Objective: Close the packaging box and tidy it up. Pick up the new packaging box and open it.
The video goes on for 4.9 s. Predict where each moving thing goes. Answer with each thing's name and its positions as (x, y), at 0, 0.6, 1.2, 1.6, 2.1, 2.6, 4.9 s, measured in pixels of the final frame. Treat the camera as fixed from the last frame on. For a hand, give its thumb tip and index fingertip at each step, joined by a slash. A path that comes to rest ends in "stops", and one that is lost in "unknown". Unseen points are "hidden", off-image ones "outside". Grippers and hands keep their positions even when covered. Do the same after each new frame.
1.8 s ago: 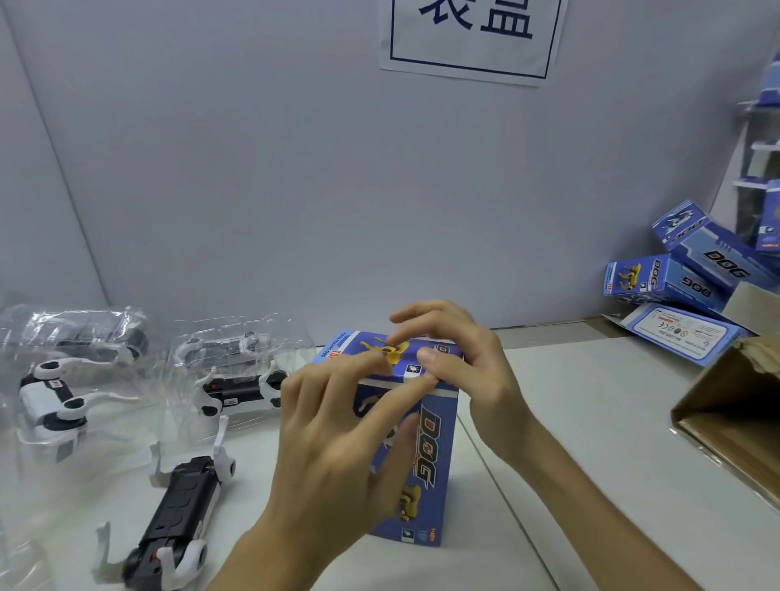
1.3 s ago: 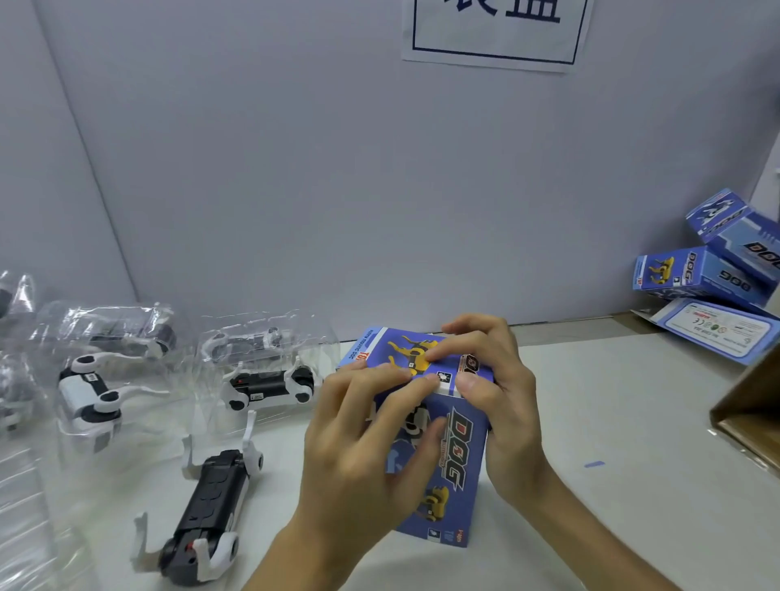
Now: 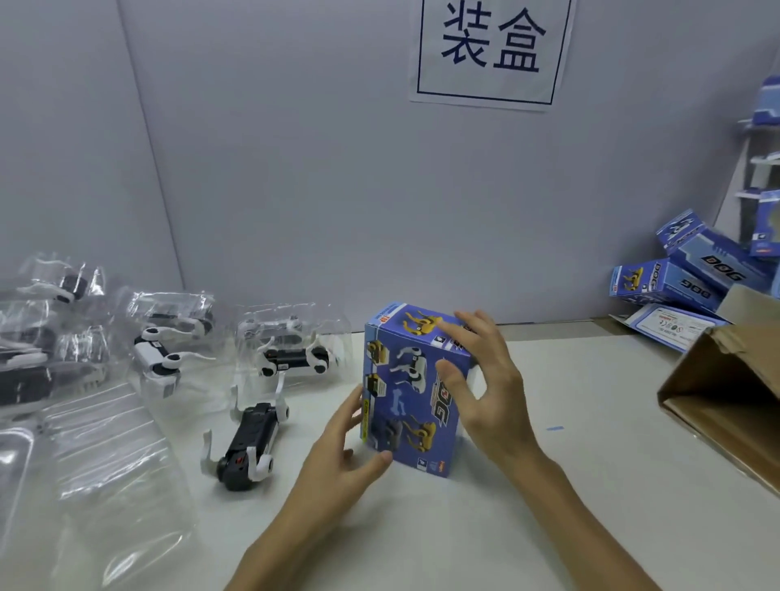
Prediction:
blue DOG toy box (already packed): (412, 390) (416, 418) (424, 402) outside hidden hidden hidden
robot dog toy in clear plastic tray: (294, 359) (294, 359) (294, 359) (294, 359) (294, 359) (315, 359) hidden
left hand: (393, 451)/(371, 380) (411, 470)/(386, 404) (388, 453)/(388, 380) (419, 471)/(417, 395) (375, 465)/(378, 424) (341, 444)/(332, 406) unknown
right hand: (441, 357)/(439, 323) (469, 360)/(461, 366) (492, 374)/(470, 397) (654, 345)/(671, 340) (385, 368)/(398, 331) (364, 328)/(354, 315) unknown

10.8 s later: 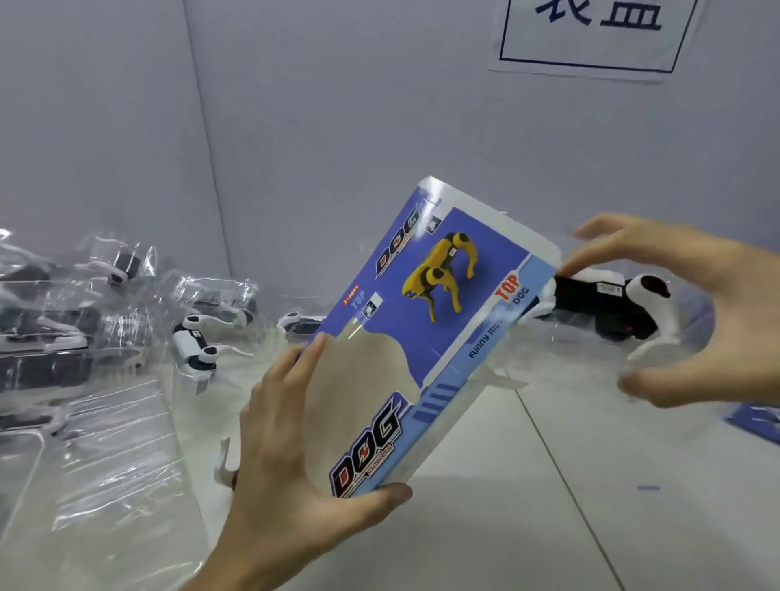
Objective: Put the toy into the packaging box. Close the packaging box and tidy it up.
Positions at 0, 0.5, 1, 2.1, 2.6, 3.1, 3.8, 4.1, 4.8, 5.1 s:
blue DOG toy box (initially empty): (390, 378) (426, 484) (411, 474) (447, 440) (430, 467) (432, 473) (430, 482) (442, 482) (448, 479) (448, 477)
robot dog toy in clear plastic tray: (603, 311) (599, 395) (520, 353) (429, 371) (420, 376) (425, 384) (415, 397) (431, 403) (441, 398) (445, 394)
left hand: (409, 496)/(333, 327) (414, 573)/(407, 377) (398, 528)/(386, 374) (378, 419)/(369, 396) (433, 511)/(384, 399) (431, 514)/(386, 418) (438, 519)/(386, 417) (435, 474)/(364, 351) (443, 458)/(447, 409) (437, 452)/(440, 428)
right hand: (609, 371)/(567, 336) (665, 486)/(567, 393) (560, 292)/(529, 259) (465, 313)/(473, 311) (483, 347)/(456, 294) (460, 384)/(429, 326) (459, 381)/(402, 382) (473, 399)/(406, 373) (476, 383)/(479, 303) (464, 381)/(447, 333)

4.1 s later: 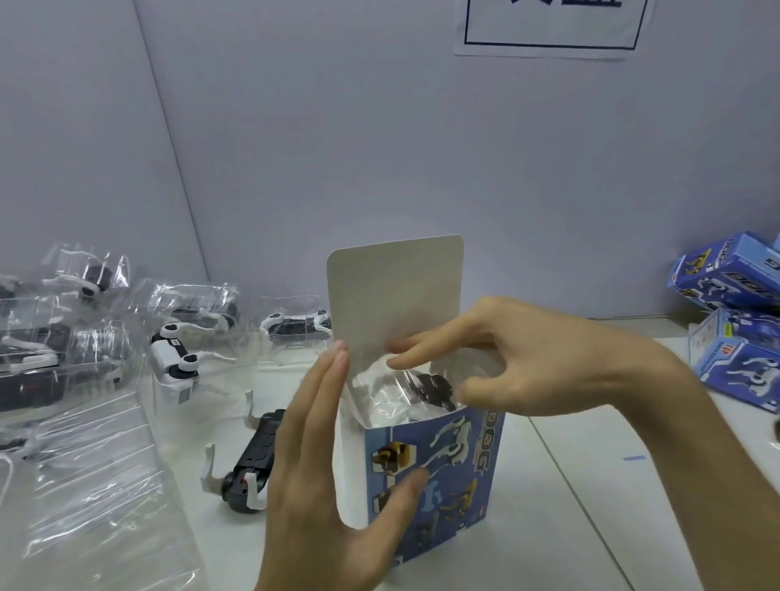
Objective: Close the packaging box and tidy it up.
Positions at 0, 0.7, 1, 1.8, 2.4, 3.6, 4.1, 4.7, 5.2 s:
blue DOG toy box (initially empty): (427, 469) (433, 466) (433, 464) (428, 452) (422, 454) (436, 412) (458, 421) (508, 420) (516, 419)
robot dog toy in clear plastic tray: (412, 392) (422, 387) (424, 382) (411, 388) (408, 380) (429, 354) (461, 360) hidden hidden
left hand: (420, 462)/(340, 346) (426, 445)/(428, 396) (420, 440)/(422, 416) (360, 348)/(335, 325) (369, 357)/(365, 319) (396, 327)/(416, 300) (435, 295)/(420, 299) (514, 328)/(506, 295) (495, 341)/(502, 309)
right hand: (454, 385)/(386, 364) (457, 368)/(455, 289) (445, 367)/(425, 321) (458, 353)/(415, 334) (454, 348)/(410, 308) (487, 244)/(452, 299) (473, 250)/(445, 263) (515, 233)/(476, 244) (494, 264)/(454, 259)

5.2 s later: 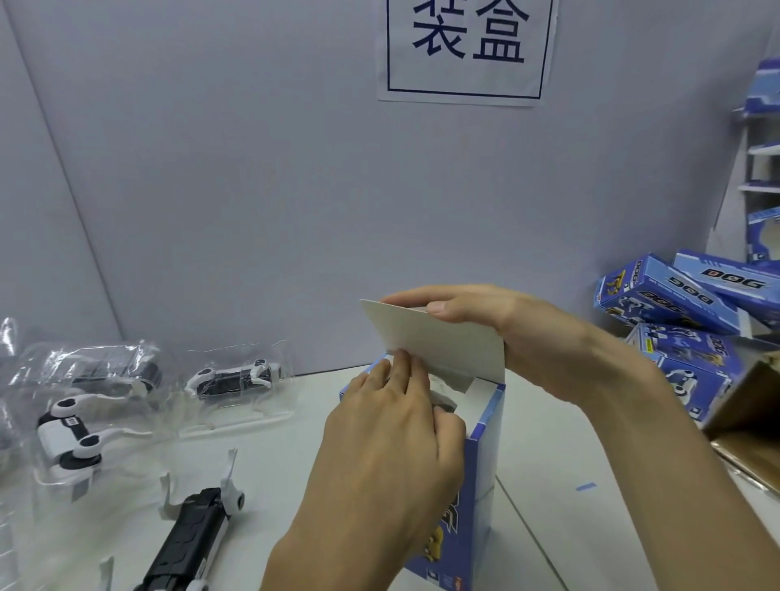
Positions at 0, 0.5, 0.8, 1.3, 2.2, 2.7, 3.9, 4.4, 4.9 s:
blue DOG toy box (initially empty): (463, 481) (462, 476) (467, 482) (463, 491) (453, 479) (438, 474) (439, 448) stops
left hand: (435, 396)/(442, 355) (431, 396)/(436, 407) (438, 393)/(434, 414) (431, 406)/(430, 443) (432, 376)/(449, 393) (427, 411)/(419, 385) (444, 400)/(425, 360) (440, 408)/(438, 371) (432, 413)/(429, 396)
right hand: (427, 312)/(386, 309) (402, 256)/(383, 317) (401, 267)/(395, 329) (382, 298)/(439, 309) (408, 343)/(374, 322) (408, 371)/(379, 360) (469, 348)/(447, 339) (468, 338)/(463, 353) (476, 367)/(466, 370)

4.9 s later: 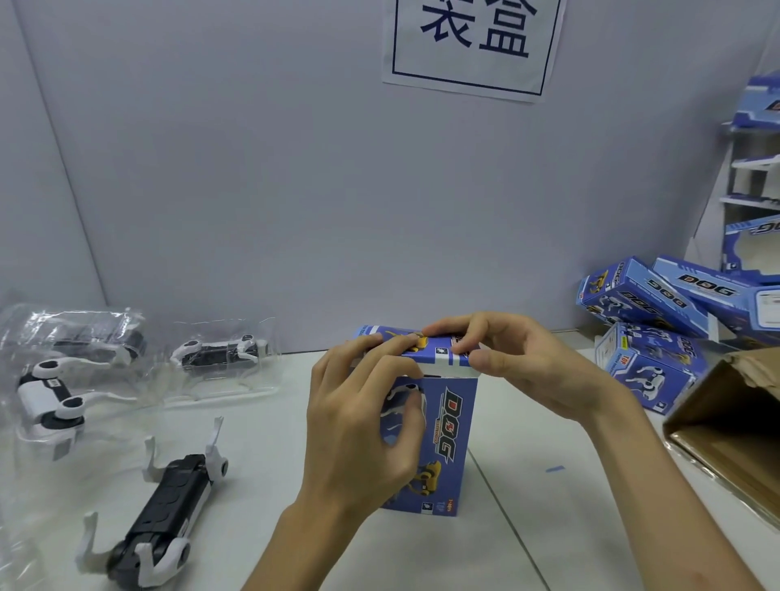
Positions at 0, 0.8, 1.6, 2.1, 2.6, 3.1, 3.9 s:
blue DOG toy box (initially empty): (424, 424) (409, 406) (385, 402) (386, 403) (386, 403) (384, 401) (380, 400)
left hand: (418, 388)/(416, 373) (406, 372)/(405, 351) (389, 362)/(392, 328) (378, 360)/(385, 338) (377, 362)/(387, 344) (375, 356)/(387, 339) (380, 353)/(376, 356)
right hand: (463, 345)/(453, 349) (457, 351)/(436, 327) (421, 317)/(405, 302) (419, 319)/(399, 306) (419, 328)/(395, 315) (429, 313)/(402, 308) (423, 339)/(407, 330)

